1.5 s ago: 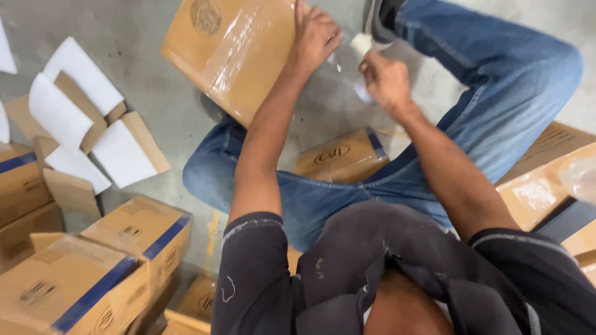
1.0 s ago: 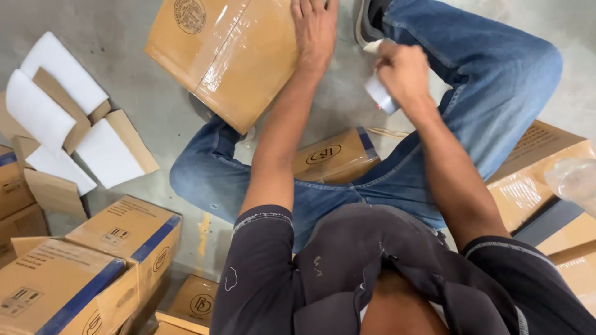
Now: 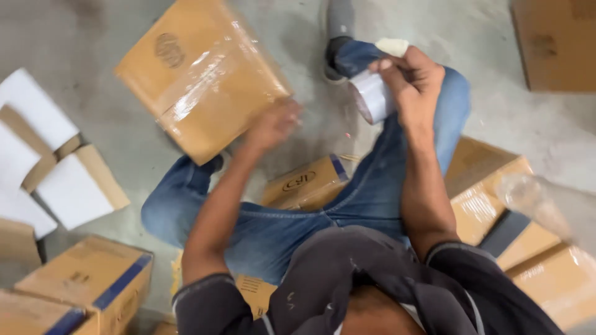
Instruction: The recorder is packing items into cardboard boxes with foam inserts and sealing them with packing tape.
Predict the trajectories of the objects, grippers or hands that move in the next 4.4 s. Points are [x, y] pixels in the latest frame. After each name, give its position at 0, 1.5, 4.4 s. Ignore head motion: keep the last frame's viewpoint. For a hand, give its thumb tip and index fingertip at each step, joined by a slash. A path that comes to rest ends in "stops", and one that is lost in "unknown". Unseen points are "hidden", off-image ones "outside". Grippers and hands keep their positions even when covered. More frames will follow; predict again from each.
roll of clear packing tape: [372, 96] [303, 119] [167, 108]
left hand: [285, 121]/[288, 106] [279, 143]/[283, 133] [174, 109]/[168, 107]
right hand: [383, 66]/[381, 54] [301, 102]/[295, 74] [276, 145]/[265, 137]

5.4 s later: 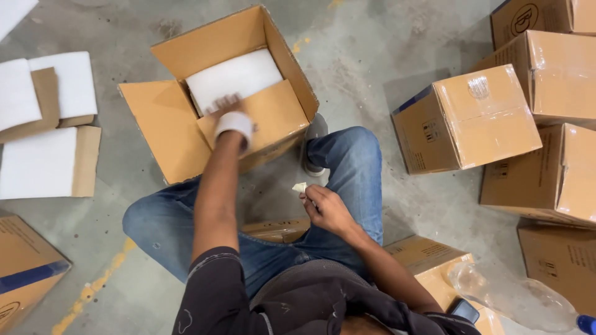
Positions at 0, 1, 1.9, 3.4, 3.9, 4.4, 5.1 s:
roll of clear packing tape: [234, 128] [223, 206] [179, 284] [169, 284] [179, 260] [193, 252] [193, 254]
cardboard box with white foam insert: [233, 93] [236, 99] [225, 160] [209, 155] [211, 144] [214, 149] [214, 149]
left hand: [258, 129]/[236, 93] [242, 173]/[242, 169] [192, 222]/[168, 210] [197, 221]/[150, 206] [209, 204]/[163, 187] [217, 199]/[172, 183] [216, 202]/[172, 185]
right hand: [304, 199]/[306, 197] [308, 189]/[309, 185] [234, 159]/[252, 143] [219, 206]/[230, 169] [211, 201]/[221, 166] [220, 200]/[219, 171] [220, 203]/[219, 172]

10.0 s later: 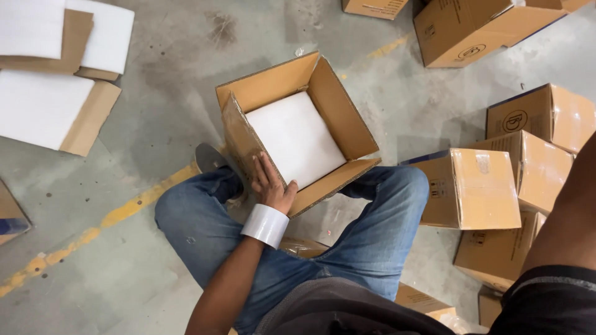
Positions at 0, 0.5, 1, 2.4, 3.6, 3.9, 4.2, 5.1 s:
roll of clear packing tape: [265, 225] [245, 222] [194, 147] [199, 153] stops
cardboard box with white foam insert: [294, 135] [287, 133] [276, 134] [272, 124] stops
left hand: [294, 183]/[260, 155] [275, 178]/[237, 147] [219, 108]/[187, 85] [212, 119]/[205, 87] [211, 123]/[207, 88] stops

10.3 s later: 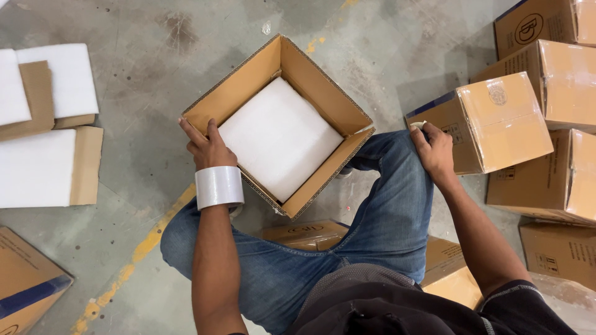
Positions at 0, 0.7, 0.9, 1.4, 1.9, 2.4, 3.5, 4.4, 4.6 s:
roll of clear packing tape: [219, 187] [219, 186] [219, 186] [218, 184] [218, 185] [225, 188] hidden [271, 258] [263, 233]
cardboard box with white foam insert: [279, 128] [279, 128] [279, 128] [279, 128] [275, 125] [275, 140] hidden [296, 171] [293, 176]
left hand: [220, 152]/[209, 121] [219, 151]/[210, 120] [219, 150]/[210, 119] [218, 148]/[209, 117] [217, 147]/[208, 120] [233, 142]/[212, 120] unknown
right hand: [413, 127]/[420, 136] [415, 126]/[422, 135] [416, 126]/[421, 134] [416, 124]/[422, 133] [416, 121]/[419, 121] [345, 116]/[354, 94] [355, 134]/[380, 120] [299, 166]/[303, 135] [304, 179]/[301, 152]

